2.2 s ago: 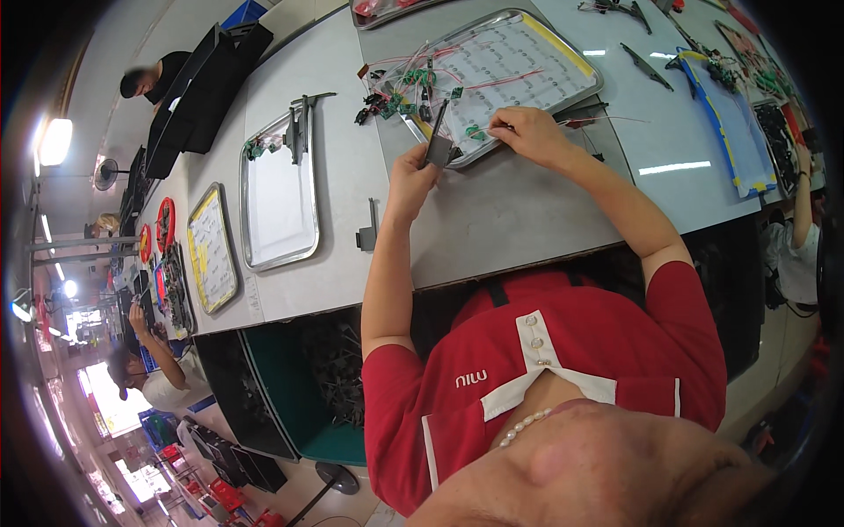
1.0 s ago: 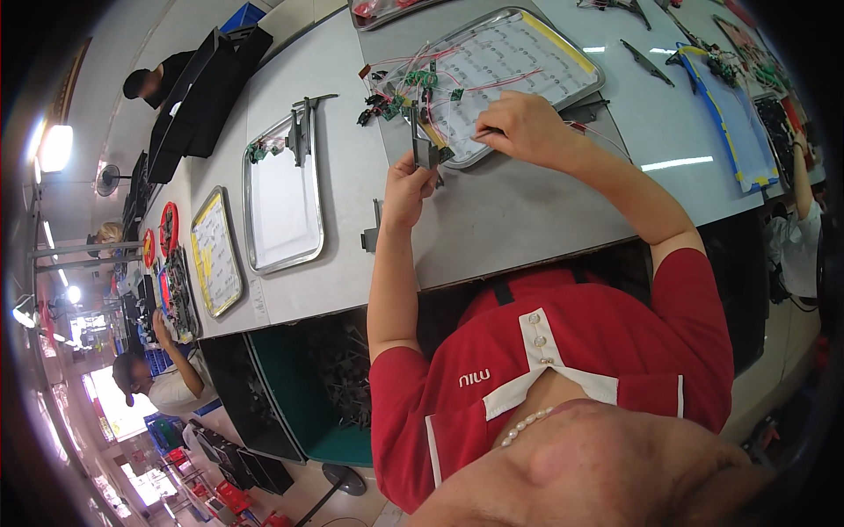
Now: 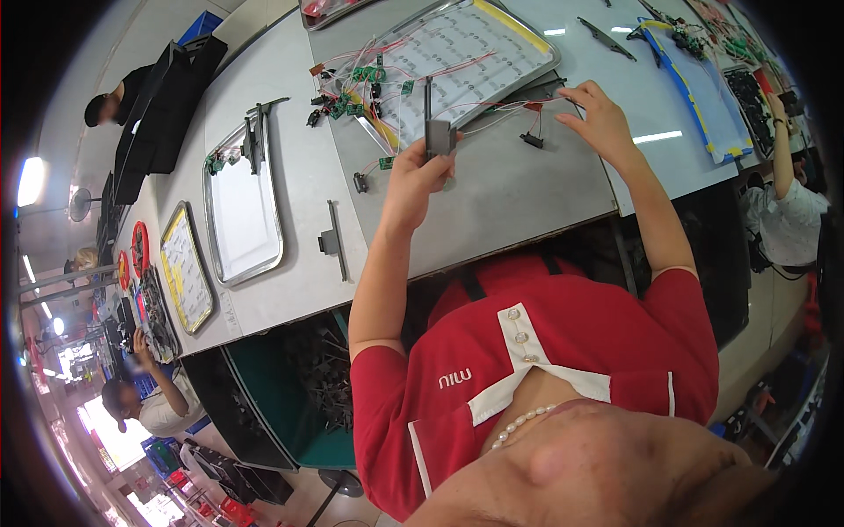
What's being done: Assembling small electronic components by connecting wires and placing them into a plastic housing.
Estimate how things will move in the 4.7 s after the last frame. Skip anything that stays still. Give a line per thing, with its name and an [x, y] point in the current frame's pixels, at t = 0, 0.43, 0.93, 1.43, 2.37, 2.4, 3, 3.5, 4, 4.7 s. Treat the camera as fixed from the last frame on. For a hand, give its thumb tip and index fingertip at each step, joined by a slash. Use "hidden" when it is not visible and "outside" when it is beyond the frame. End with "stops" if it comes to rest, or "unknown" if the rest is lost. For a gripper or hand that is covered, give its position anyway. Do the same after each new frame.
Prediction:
black plastic housing strip: [438, 136] [442, 115] [453, 122] [458, 124] [463, 127] [462, 126] [470, 129] [449, 123] [438, 117] [570, 95]
wire harness with brown circuit board: [533, 107] [545, 108] [538, 126] [540, 113] [535, 115] [538, 113] [538, 126] [529, 133] [523, 146] [519, 185]
blue-handled screwdriver: [575, 103] [591, 89] [578, 107] [590, 128] hidden hidden [566, 147] [588, 152] [660, 155] [588, 183]
left hand: [451, 157]/[458, 136] [465, 131]/[470, 116] [470, 135]/[472, 128] [461, 138]/[462, 135] [460, 140]/[463, 129] [460, 140]/[464, 129] [470, 144]/[474, 135] [454, 140]/[457, 135] [435, 134]/[432, 117] [566, 109]/[561, 76]
right hand: [564, 107]/[567, 98] [553, 98]/[554, 101] [549, 124]/[542, 115] [567, 132]/[565, 113] [530, 114]/[529, 106] [533, 107]/[533, 104] [545, 123]/[540, 125] [571, 109]/[551, 113] [642, 148]/[638, 145] [585, 188]/[577, 181]

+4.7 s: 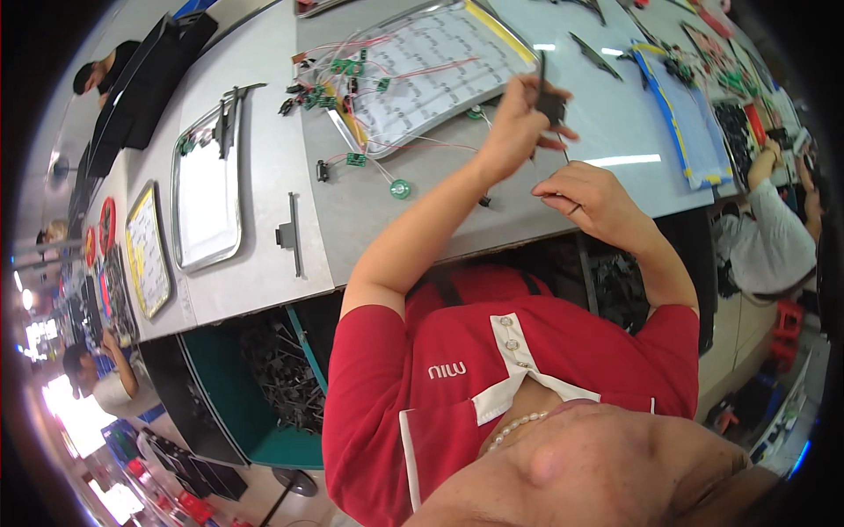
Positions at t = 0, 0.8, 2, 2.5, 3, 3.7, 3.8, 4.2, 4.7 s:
black plastic housing strip: [549, 105] [499, 130] [514, 161] [511, 172] [498, 154] [496, 157] [492, 153] stops
wire harness with brown circuit board: [485, 192] [471, 188] [523, 140] [470, 131] stops
blue-handled screwdriver: [557, 196] [518, 166] [580, 137] [573, 138] [564, 139] [580, 133] [543, 127] [536, 138] [532, 139]
left hand: [542, 120]/[542, 86] [493, 117]/[514, 114] [513, 137]/[532, 142] [517, 145]/[532, 134] [515, 146]/[522, 137] [518, 149]/[520, 141] [514, 146]/[517, 138] stops
right hand: [553, 201]/[546, 193] [493, 177]/[485, 170] [537, 129]/[531, 121] [535, 128]/[530, 119] [533, 139]/[532, 124] [532, 140]/[528, 130] [533, 134]/[522, 120] [539, 143]/[522, 125] [535, 145]/[517, 124]

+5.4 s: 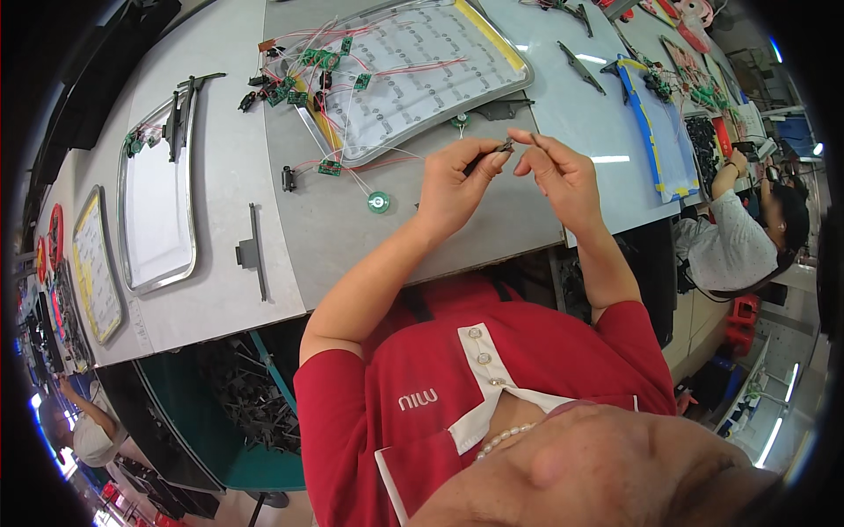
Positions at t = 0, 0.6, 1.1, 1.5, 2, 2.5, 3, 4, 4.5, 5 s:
black plastic housing strip: [477, 161] [512, 166] [501, 170] [502, 172] [501, 177] [501, 174] [497, 179] [500, 191] [501, 193] [498, 185]
wire harness with brown circuit board: [460, 133] [468, 208] [476, 204] [475, 206] [475, 212] [474, 212] [473, 216] [462, 147] [462, 148] [473, 218]
blue-handled screwdriver: [538, 146] [561, 162] [560, 163] [532, 177] [581, 155] [578, 149] [583, 150] [591, 151] [572, 156] [606, 148]
left hand: [504, 158]/[503, 149] [512, 167]/[518, 159] [501, 164]/[509, 157] [499, 166]/[504, 162] [501, 172]/[501, 166] [500, 166]/[505, 166] [495, 171]/[496, 169] [496, 185]/[495, 180] [495, 186]/[497, 186] [496, 186]/[496, 178]
right hand: [525, 156]/[512, 136] [554, 119]/[541, 125] [542, 140]/[534, 121] [540, 164]/[515, 153] [533, 171]/[511, 161] [538, 165]/[514, 156] [526, 164]/[510, 149] [533, 175]/[522, 176] [530, 190]/[529, 188] [531, 163]/[522, 157]

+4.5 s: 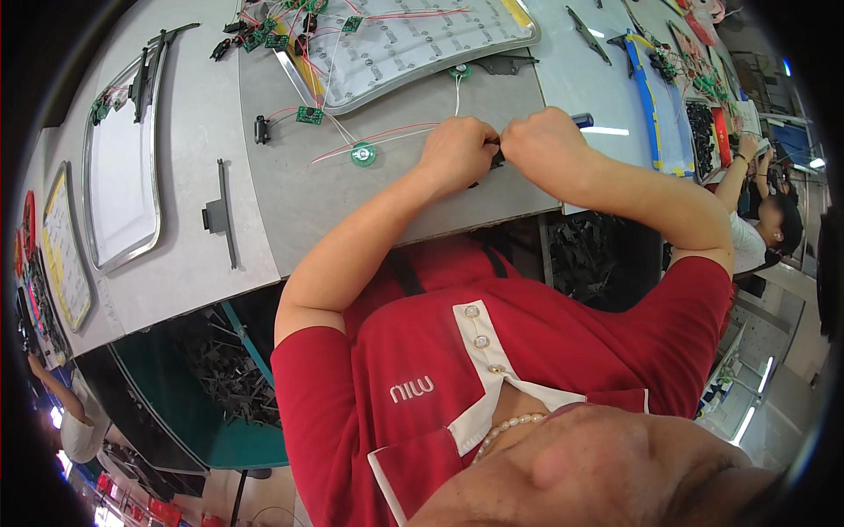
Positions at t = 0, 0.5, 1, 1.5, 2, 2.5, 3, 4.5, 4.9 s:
black plastic housing strip: [497, 153] [495, 144] [510, 94] [526, 63] [539, 113] [535, 118] [494, 101] [473, 115] [478, 41]
wire harness with brown circuit board: [458, 103] [465, 178] [468, 154] [489, 116] [485, 117] [491, 126] [491, 131] [456, 153] [479, 95]
blue-handled screwdriver: [578, 121] [615, 118] [625, 114] [578, 132] [571, 177] [565, 180] [550, 149] [560, 122] [527, 161]
left hand: [492, 145]/[493, 145] [493, 144]/[492, 137] [492, 119]/[475, 61] [482, 102]/[478, 93] [452, 111]/[437, 80] [378, 76]/[395, 64] [459, 79]/[473, 86] [469, 78]/[449, 32] [478, 1]/outside
right hand: [530, 152]/[529, 150] [533, 124]/[523, 117] [558, 104]/[561, 96] [556, 96]/[543, 101] [558, 143]/[547, 143] [555, 147]/[543, 145] [526, 129]/[517, 132] [530, 138]/[526, 133] [506, 173]/[506, 163]

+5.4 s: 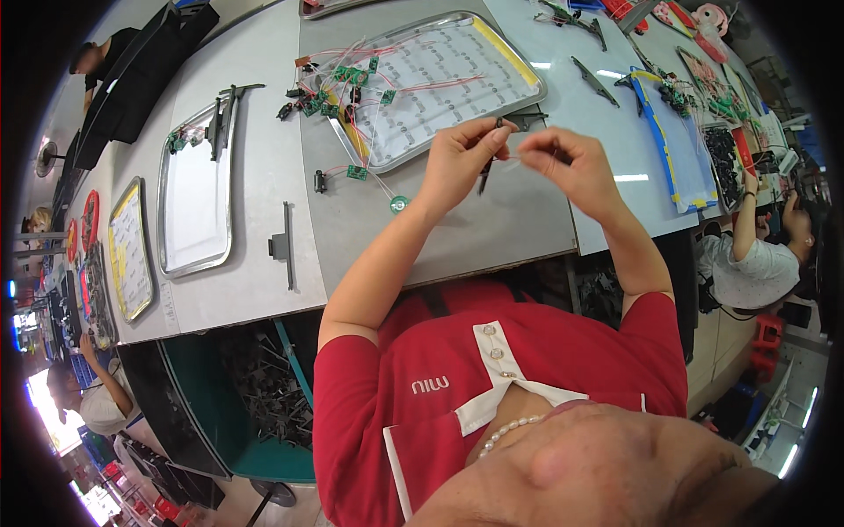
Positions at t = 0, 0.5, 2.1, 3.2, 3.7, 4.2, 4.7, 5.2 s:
black plastic housing strip: [489, 161] [498, 185] [492, 172] [488, 168] [484, 167] [484, 165] [488, 196] [502, 166]
wire harness with brown circuit board: [512, 155] [517, 150] [444, 172] [464, 146] [468, 139] [468, 139] [474, 134] [467, 205]
blue-handled screwdriver: [559, 153] [550, 133] [541, 168] [536, 156] [523, 153] [595, 170] [536, 146] [557, 148]
left hand: [499, 128]/[510, 123] [503, 157]/[520, 154] [509, 162]/[519, 160] [506, 163]/[511, 155] [502, 159]/[507, 156] [503, 161]/[508, 159] [505, 161]/[503, 156] [509, 169]/[511, 161]
right hand: [524, 166]/[522, 159] [514, 136]/[510, 133] [513, 149]/[512, 147] [526, 156]/[506, 141] [526, 152]/[505, 132] [531, 157]/[506, 135] [510, 145]/[503, 143] [527, 119]/[522, 126]

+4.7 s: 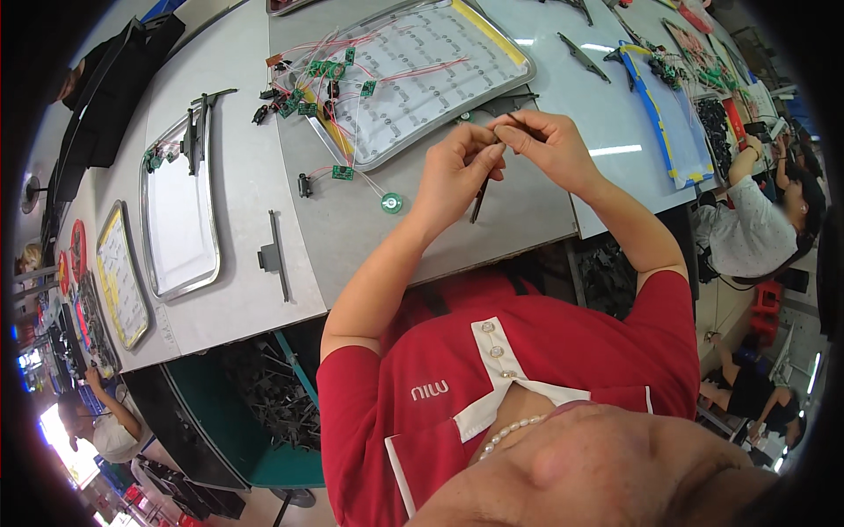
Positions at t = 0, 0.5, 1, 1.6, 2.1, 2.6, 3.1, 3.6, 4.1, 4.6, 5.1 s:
black plastic housing strip: [483, 186] [495, 153] [501, 131] [482, 143] [478, 144] [478, 145] [478, 146] [470, 140] stops
wire harness with brown circuit board: [463, 121] [462, 197] [460, 191] [465, 194] [467, 198] [468, 200] [471, 201] [472, 194] stops
blue-handled screwdriver: [530, 130] [552, 131] [561, 102] [543, 136] [547, 144] [527, 159] [529, 168] [526, 166] [589, 125] [583, 117] [581, 112]
left hand: [499, 148]/[496, 143] [504, 156]/[504, 147] [501, 164]/[477, 115] [493, 143]/[499, 138] [488, 143]/[496, 141] [491, 149]/[495, 148] [493, 152]/[497, 146] [485, 143]/[489, 139] stops
right hand: [503, 131]/[495, 129] [519, 103]/[513, 110] [534, 95]/[528, 100] [520, 94]/[509, 102] [519, 138]/[512, 130] [522, 148]/[510, 143] [523, 154]/[508, 147] [526, 147]/[502, 137] [512, 145]/[493, 127] [521, 138]/[492, 120] [517, 138]/[492, 120]

